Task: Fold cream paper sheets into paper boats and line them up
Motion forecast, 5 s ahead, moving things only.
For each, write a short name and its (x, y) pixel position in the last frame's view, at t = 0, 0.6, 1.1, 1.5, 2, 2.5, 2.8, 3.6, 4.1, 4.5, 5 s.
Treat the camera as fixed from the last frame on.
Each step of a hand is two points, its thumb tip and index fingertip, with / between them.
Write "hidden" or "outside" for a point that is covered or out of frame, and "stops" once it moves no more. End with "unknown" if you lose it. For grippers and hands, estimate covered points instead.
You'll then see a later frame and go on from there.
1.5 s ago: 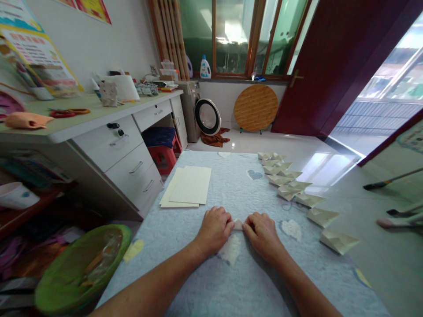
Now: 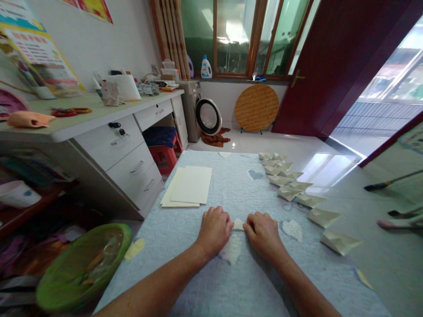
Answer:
left hand: (232, 222)/(229, 225) (236, 233)/(239, 230) (235, 238)/(242, 228) (232, 242)/(236, 235) (232, 244)/(235, 233) (228, 245)/(229, 240) (229, 246)/(230, 240) (233, 241)/(243, 227) (233, 245)/(242, 228) stops
right hand: (246, 223)/(248, 229) (246, 224)/(247, 229) (244, 223)/(246, 225) (244, 223)/(245, 223) (242, 223)/(245, 223) (248, 226)/(247, 223) (248, 225)/(245, 218) (247, 227)/(246, 228) stops

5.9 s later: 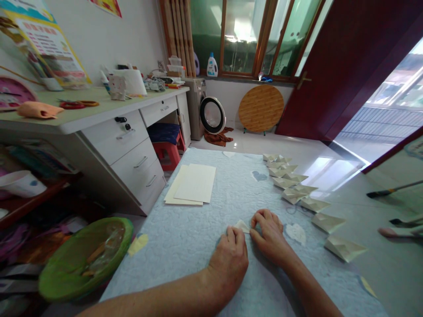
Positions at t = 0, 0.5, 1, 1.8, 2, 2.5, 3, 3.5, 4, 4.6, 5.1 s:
left hand: (240, 247)/(242, 231) (242, 247)/(242, 231) (240, 246)/(242, 231) (239, 247)/(240, 235) (238, 248)/(237, 240) (236, 247)/(237, 242) (236, 231)/(239, 223) (236, 231)/(240, 233) (241, 229)/(240, 235) (243, 230)/(239, 233) (240, 231)/(242, 220)
right hand: (255, 229)/(252, 228) (251, 227)/(245, 221) (251, 226)/(250, 231) (251, 228)/(249, 229) (253, 229)/(249, 228) (253, 229)/(247, 221) (246, 228)/(246, 226) (246, 230)/(242, 227) (245, 229)/(247, 239) (245, 227)/(245, 237) (248, 227)/(245, 228)

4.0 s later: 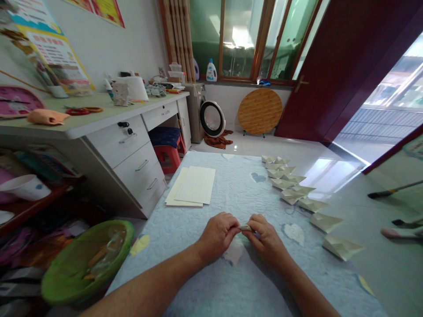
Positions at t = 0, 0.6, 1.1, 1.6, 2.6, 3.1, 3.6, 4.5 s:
cream folded paper boat: (243, 229) (240, 227) (239, 224) (242, 228) (239, 232) (240, 232) (240, 225) (239, 220)
left hand: (240, 229)/(238, 235) (241, 230)/(238, 233) (239, 231)/(241, 220) (238, 224)/(242, 228) (238, 227)/(243, 229) (237, 227)/(239, 230) (233, 215)/(233, 220) (233, 210)/(229, 214)
right hand: (244, 229)/(246, 238) (243, 227)/(244, 236) (247, 227)/(244, 228) (245, 232)/(241, 228) (242, 228)/(240, 233) (247, 228)/(246, 233) (252, 220)/(252, 224) (249, 227)/(240, 224)

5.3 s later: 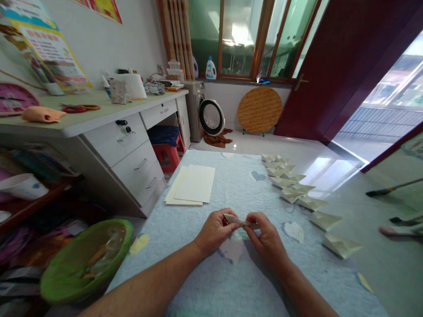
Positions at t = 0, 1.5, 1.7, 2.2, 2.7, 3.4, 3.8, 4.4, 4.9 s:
cream folded paper boat: (241, 223) (243, 231) (242, 230) (239, 227) (240, 224) (238, 222) (237, 221) (241, 225) (243, 224)
left hand: (242, 225)/(238, 225) (242, 222)/(236, 230) (240, 219)/(236, 227) (247, 225)/(240, 237) (237, 215)/(231, 225) (230, 204)/(231, 215) (228, 204)/(231, 213) (231, 206)/(237, 225) (245, 228)/(241, 217)
right hand: (246, 225)/(245, 225) (242, 226)/(245, 237) (244, 227)/(242, 233) (238, 232)/(245, 246) (243, 233)/(251, 245) (246, 231)/(244, 243) (248, 228)/(247, 241) (255, 220)/(250, 220) (254, 224)/(259, 200)

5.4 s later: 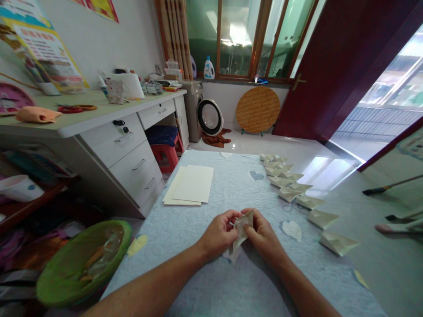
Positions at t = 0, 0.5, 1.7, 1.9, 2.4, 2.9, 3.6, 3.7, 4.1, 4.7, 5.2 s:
cream folded paper boat: (241, 230) (241, 232) (241, 231) (242, 232) (242, 231) (240, 232) (236, 219) (237, 220) (233, 222) (268, 205) (289, 208)
left hand: (242, 235)/(246, 222) (247, 229)/(247, 220) (237, 233)/(242, 216) (238, 232)/(241, 216) (240, 231)/(241, 216) (240, 226)/(241, 213) (235, 216)/(237, 210) (236, 215)/(237, 211) (237, 212)/(238, 215) (236, 209)/(237, 209) (239, 218)/(239, 215)

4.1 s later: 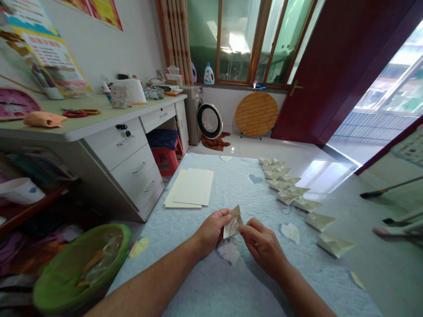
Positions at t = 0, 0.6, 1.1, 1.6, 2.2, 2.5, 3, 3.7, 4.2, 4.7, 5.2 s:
cream folded paper boat: (233, 224) (267, 208) (287, 210) (290, 212) (293, 212) stops
left hand: (237, 215)/(238, 218) (236, 212)/(237, 212) (239, 220)/(239, 217) (241, 223)/(240, 221) (241, 224)/(241, 222) (242, 225)/(241, 222) (228, 215)/(231, 210) (207, 210)/(209, 204) (206, 204)/(205, 196) (205, 205)/(206, 197) (194, 197)/(190, 187)
right hand: (245, 233)/(235, 234) (274, 218)/(266, 217) (291, 218)/(285, 216) (292, 221)/(288, 219) (294, 220)/(291, 218) (294, 220)/(293, 217) (268, 230)/(264, 232) (232, 234)/(229, 231) (230, 225)/(228, 227) stops

